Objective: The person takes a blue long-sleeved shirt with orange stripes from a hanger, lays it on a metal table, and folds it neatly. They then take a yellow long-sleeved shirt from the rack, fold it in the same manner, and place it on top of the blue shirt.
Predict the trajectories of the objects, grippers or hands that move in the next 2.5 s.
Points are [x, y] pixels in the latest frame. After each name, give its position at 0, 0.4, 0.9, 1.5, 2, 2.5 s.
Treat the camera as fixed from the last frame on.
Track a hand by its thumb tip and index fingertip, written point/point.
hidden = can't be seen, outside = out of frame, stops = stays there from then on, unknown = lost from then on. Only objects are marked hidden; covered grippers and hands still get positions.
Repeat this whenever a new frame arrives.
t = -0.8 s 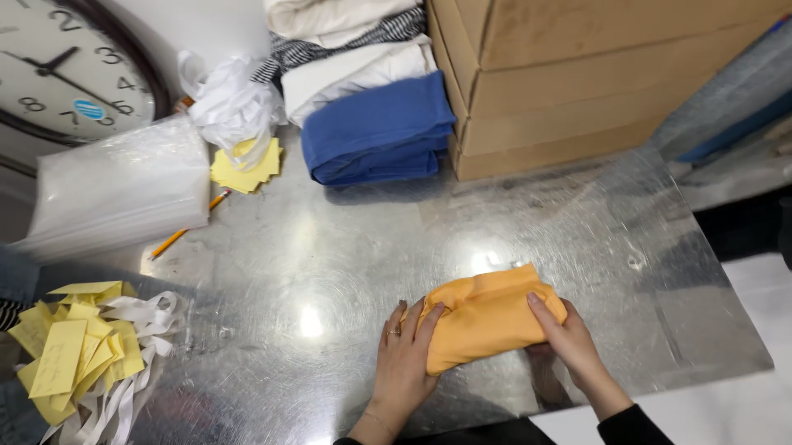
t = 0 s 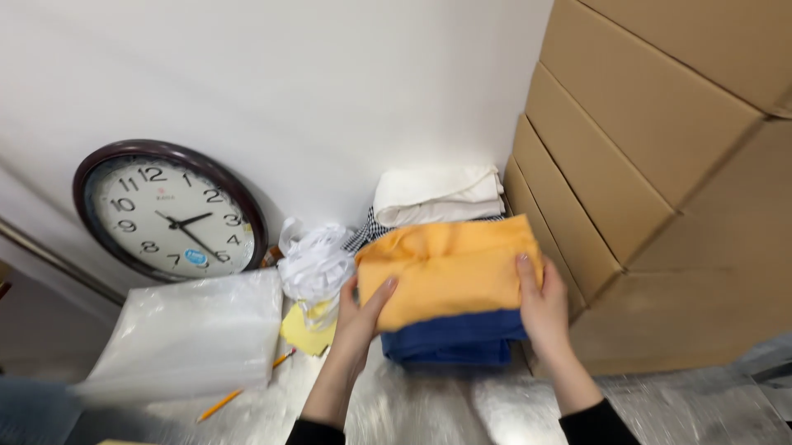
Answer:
folded yellow shirt: [445, 272] [443, 256] stops
left hand: [391, 280]/[367, 272] [412, 248]/[380, 256] [409, 239]/[378, 251] [428, 286]/[382, 256] [433, 408]/[376, 367] outside
right hand: [525, 257]/[520, 263] [500, 239]/[508, 242] [437, 260]/[433, 235] [459, 272]/[457, 233] outside/[522, 410] outside

